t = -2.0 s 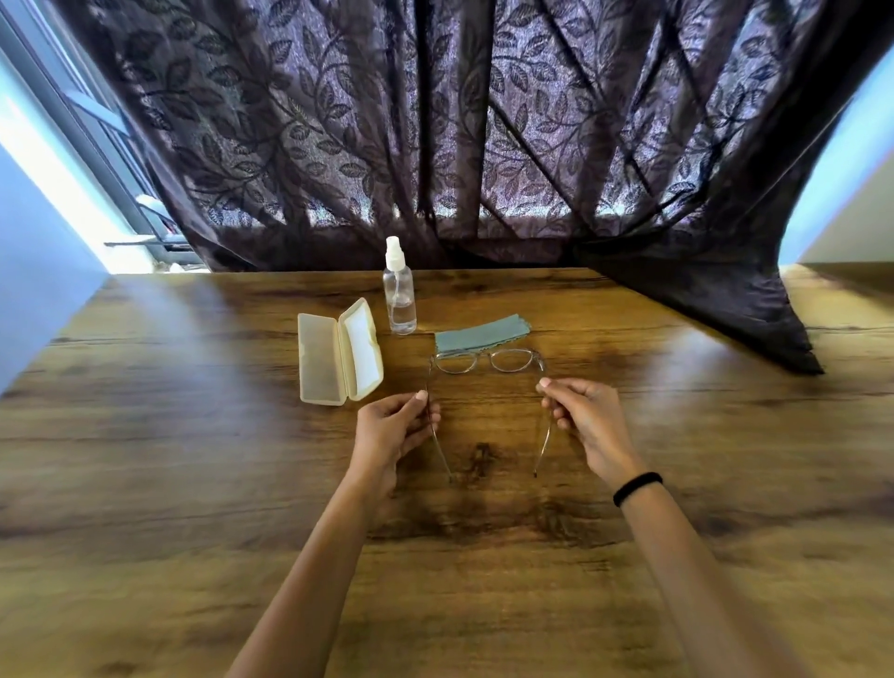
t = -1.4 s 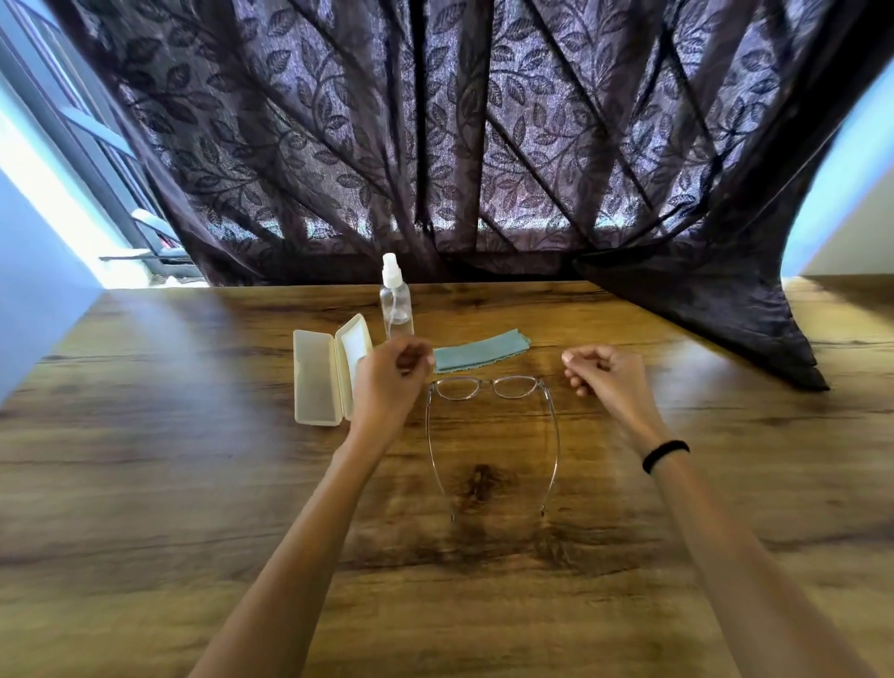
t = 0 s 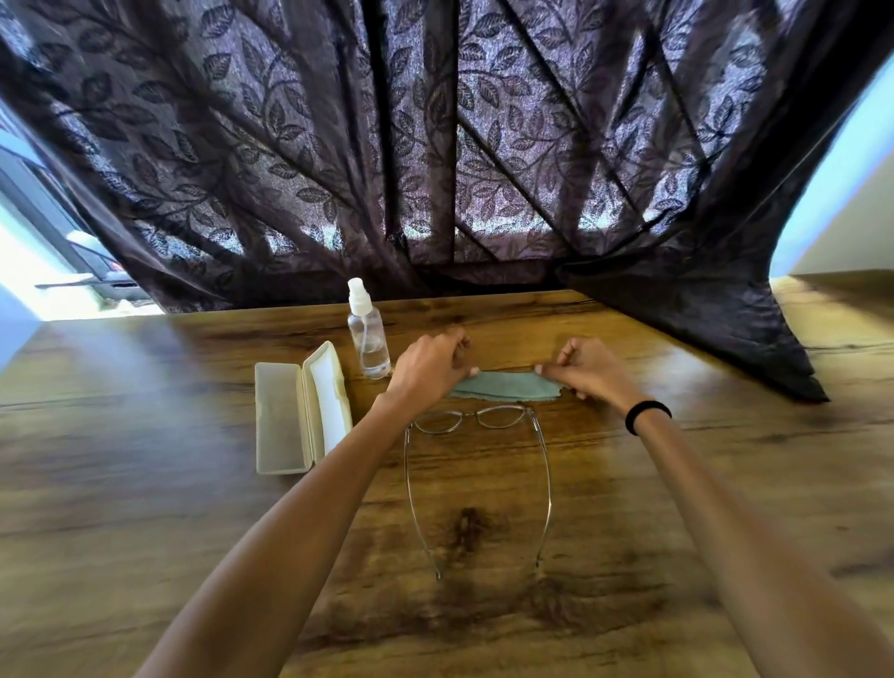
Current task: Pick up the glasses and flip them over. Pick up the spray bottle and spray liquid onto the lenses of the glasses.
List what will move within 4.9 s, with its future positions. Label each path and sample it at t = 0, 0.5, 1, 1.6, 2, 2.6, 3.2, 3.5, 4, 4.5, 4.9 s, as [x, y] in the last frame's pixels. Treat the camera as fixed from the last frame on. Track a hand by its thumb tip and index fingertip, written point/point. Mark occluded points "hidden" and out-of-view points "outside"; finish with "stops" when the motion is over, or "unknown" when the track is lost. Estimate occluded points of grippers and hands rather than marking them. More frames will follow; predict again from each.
clear-framed eyeglasses: [469, 417] [469, 417] [469, 417] [469, 417] [469, 417] [469, 417] [470, 414] [470, 417] [459, 340] [462, 313] [452, 292]
clear spray bottle with white nozzle: [369, 335] [363, 335] [407, 317] [643, 429] [641, 451] [675, 487] stops
teal cleaning cloth: [504, 384] [502, 414] stops
left hand: [478, 370]/[470, 346] [376, 326]/[329, 260] [418, 333]/[404, 286] [630, 432]/[621, 385] [614, 444]/[607, 386] [406, 390]/[396, 349] [401, 453]/[410, 424] [405, 448]/[412, 429] [376, 349]/[382, 334] [383, 306]/[385, 292] [371, 291]/[376, 277]
right hand: [534, 367]/[557, 367] [370, 349]/[373, 312] [410, 342]/[417, 290] [637, 432]/[639, 381] [631, 445]/[644, 388] [610, 338]/[599, 317] [549, 437]/[522, 411] [543, 443]/[521, 420] [542, 331]/[534, 315] [539, 301]/[541, 284] [533, 295]/[551, 255]

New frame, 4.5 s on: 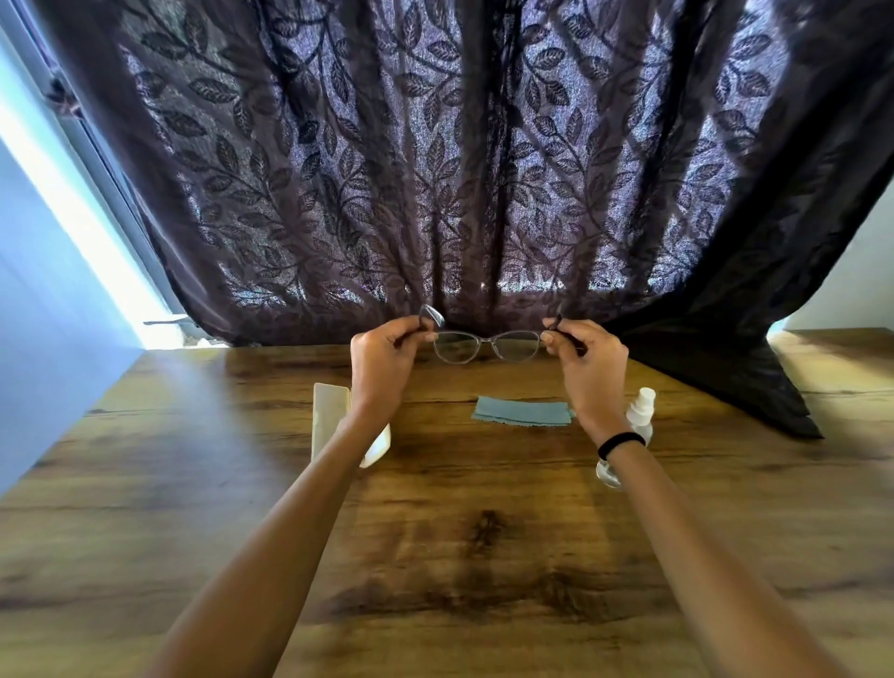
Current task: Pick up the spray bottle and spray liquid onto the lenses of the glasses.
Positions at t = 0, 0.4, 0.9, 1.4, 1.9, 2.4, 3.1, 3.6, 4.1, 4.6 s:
clear-framed eyeglasses: [486, 343] [478, 325] [486, 334] [494, 334] [479, 324] [477, 322] [477, 324] [477, 323] [486, 331] [488, 332]
clear spray bottle with white nozzle: [633, 432] [633, 432] [633, 432] [612, 420] [516, 379] [514, 369] [564, 379] [589, 393] [635, 449] [629, 463]
right hand: [547, 331]/[549, 318] [541, 324]/[556, 295] [635, 392]/[673, 350] [588, 421]/[632, 361] [488, 361]/[505, 303] [489, 349]/[504, 291] [538, 362]/[563, 309] [563, 368]/[610, 317] [606, 431]/[657, 383] [677, 362]/[666, 344]

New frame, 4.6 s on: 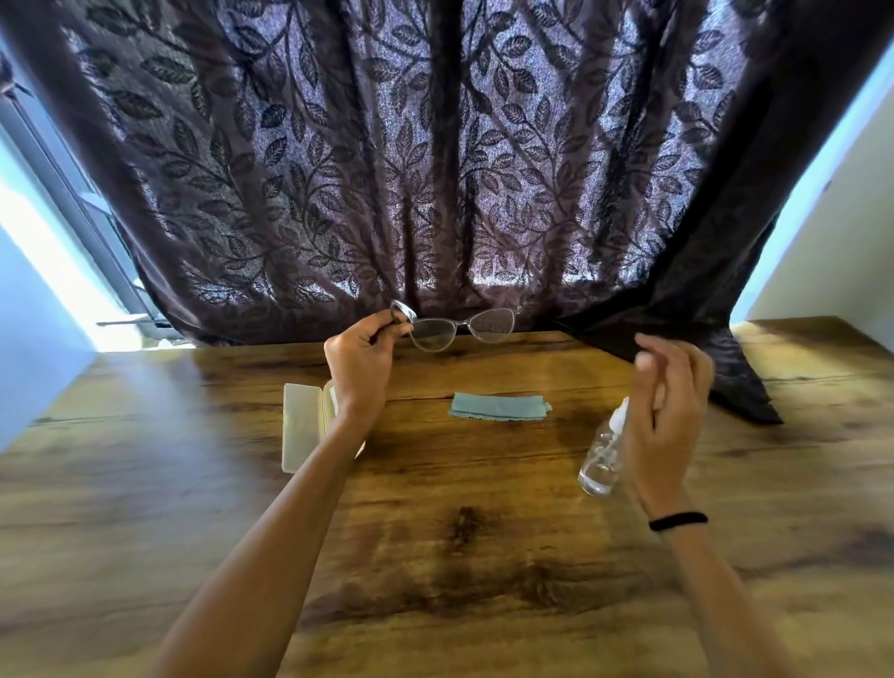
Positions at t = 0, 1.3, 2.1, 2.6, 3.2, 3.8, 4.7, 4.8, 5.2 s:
clear-framed eyeglasses: [462, 327] [475, 300] [489, 303] [489, 306] [471, 301] [469, 301] [470, 305] [471, 307] [473, 312]
clear spray bottle with white nozzle: [608, 453] [608, 453] [608, 453] [611, 440] [512, 347] [572, 325] [637, 403] [641, 423] [645, 449]
left hand: [397, 323]/[395, 310] [455, 300]/[462, 282] [425, 315]/[437, 304] [422, 319]/[418, 304] [393, 317]/[391, 299] [393, 317]/[391, 298] [396, 320]/[392, 303] [397, 323]/[393, 306] [400, 327]/[394, 309]
right hand: [647, 354]/[637, 337] [487, 301]/[494, 305] [530, 305]/[543, 291] [590, 414]/[635, 365] [485, 321]/[488, 274] [552, 276]/[565, 242] [628, 360]/[664, 327] [629, 384]/[666, 355] [633, 415]/[667, 384]

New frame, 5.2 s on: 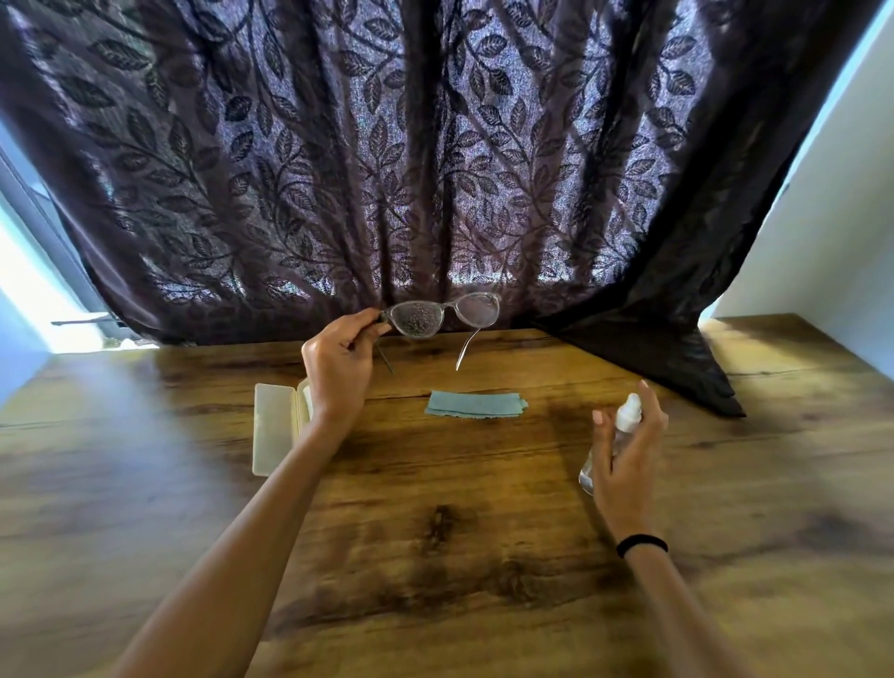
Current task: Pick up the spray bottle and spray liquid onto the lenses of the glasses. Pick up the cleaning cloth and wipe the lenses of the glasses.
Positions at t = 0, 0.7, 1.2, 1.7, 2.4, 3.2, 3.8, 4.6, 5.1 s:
clear-framed eyeglasses: [448, 309] [434, 312] [409, 303] [413, 307] [403, 302] [409, 307] stops
teal cleaning cloth: [476, 404] [476, 404] [473, 404] [470, 402] [443, 403] [446, 401] [432, 401] [444, 402] [452, 392]
left hand: [375, 325]/[369, 306] [363, 329]/[357, 308] [340, 324]/[334, 309] [345, 329]/[340, 313] [338, 324]/[333, 310] [347, 328]/[339, 313] stops
right hand: [605, 410]/[638, 379] [544, 352]/[546, 345] [507, 386]/[512, 373] [504, 397]/[509, 394] [436, 380]/[436, 385] [449, 385]/[452, 383] [426, 384]/[425, 373] [444, 403]/[454, 389] [446, 394]/[457, 381]

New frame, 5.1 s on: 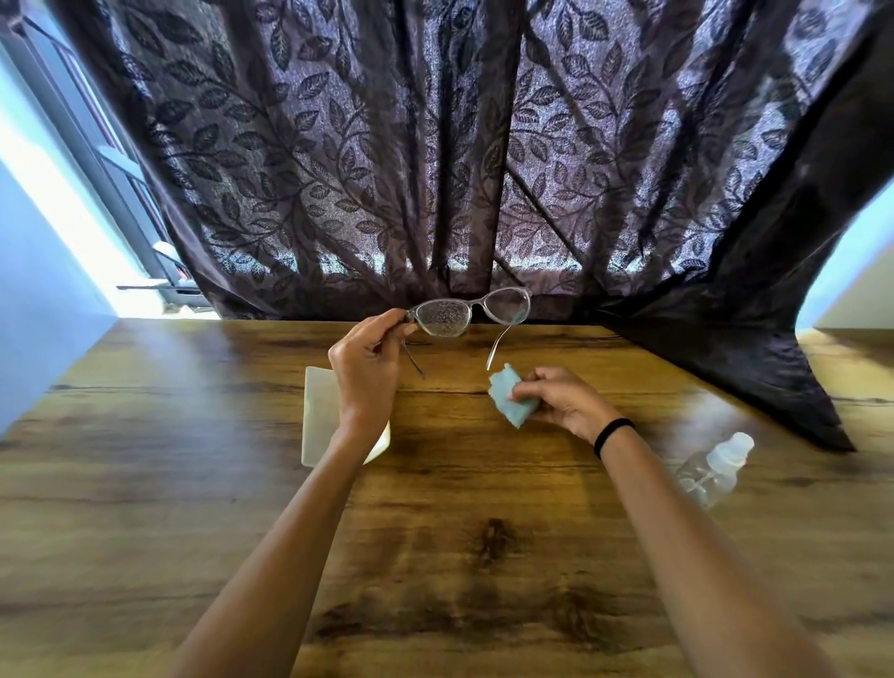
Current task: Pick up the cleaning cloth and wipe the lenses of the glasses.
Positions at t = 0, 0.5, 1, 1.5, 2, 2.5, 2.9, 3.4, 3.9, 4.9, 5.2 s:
clear-framed eyeglasses: [476, 306] [495, 309] [501, 301] [506, 300] [503, 301] [505, 298] [508, 286] [515, 284] [511, 294] [501, 282] [513, 282]
teal cleaning cloth: [511, 396] [533, 295] [474, 296] [477, 303] [464, 312] [468, 302] [476, 302] [481, 307] [490, 303] [503, 297] [469, 300]
left hand: [405, 326]/[398, 305] [428, 328]/[421, 307] [425, 326]/[426, 300] [442, 326]/[445, 304] [427, 329]/[430, 307] [430, 321]/[431, 304] [451, 326]/[451, 320] [454, 327]/[454, 319] [442, 330]/[447, 315] [442, 314]/[450, 295] [430, 322]/[449, 304]
right hand: [504, 397]/[517, 384] [533, 296]/[550, 267] [465, 341]/[466, 292] [486, 337]/[472, 296] [488, 342]/[473, 304] [461, 346]/[468, 294] [495, 337]/[478, 297] [498, 329]/[496, 293] [518, 326]/[503, 293] [525, 322]/[513, 289] [496, 324]/[477, 289]

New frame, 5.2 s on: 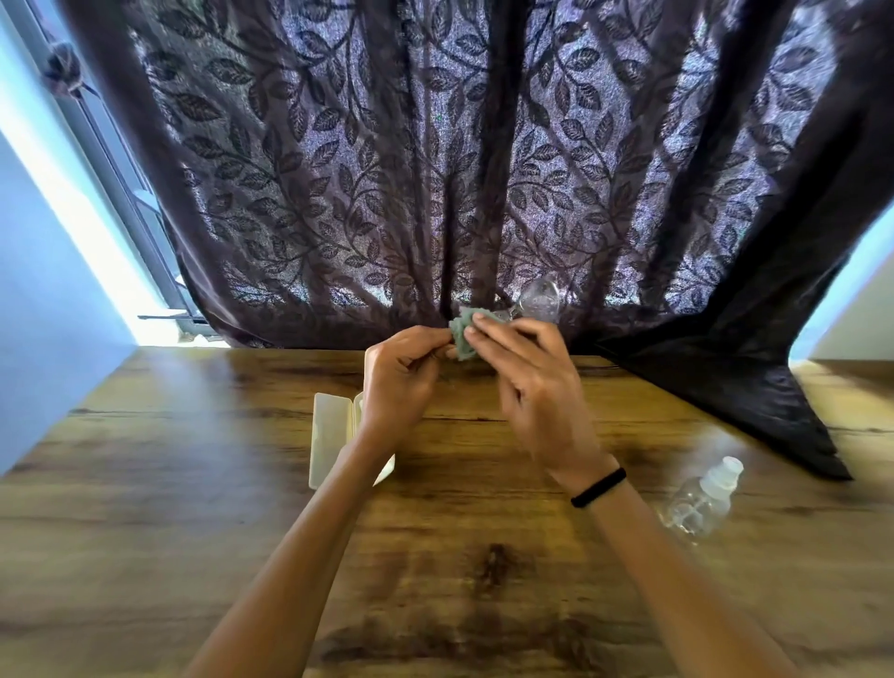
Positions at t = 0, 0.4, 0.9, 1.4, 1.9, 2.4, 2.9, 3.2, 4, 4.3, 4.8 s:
clear-framed eyeglasses: [511, 313] [513, 329] [507, 329] [511, 312] [509, 307] [513, 311] [519, 313] [504, 316] [504, 315] [499, 310] [477, 307]
teal cleaning cloth: [471, 330] [548, 317] [522, 316] [534, 306] [546, 297] [557, 301] [464, 329] [513, 307] [550, 448] [559, 458] [559, 458]
left hand: [435, 350]/[452, 333] [438, 355]/[447, 339] [437, 349]/[446, 332] [437, 343]/[444, 320] [438, 339]/[444, 315] [440, 340]/[450, 319] [432, 343]/[457, 319] [437, 338]/[445, 309] [430, 339]/[441, 327] [429, 335]/[436, 323] [413, 339]/[399, 312]
right hand: [496, 352]/[478, 319] [567, 329]/[563, 298] [551, 332]/[533, 297] [556, 336]/[545, 302] [566, 323]/[555, 286] [579, 312]/[562, 279] [482, 363]/[450, 335] [540, 327]/[521, 298] [560, 460]/[541, 446] [554, 399]/[554, 380] [556, 370]/[552, 361]

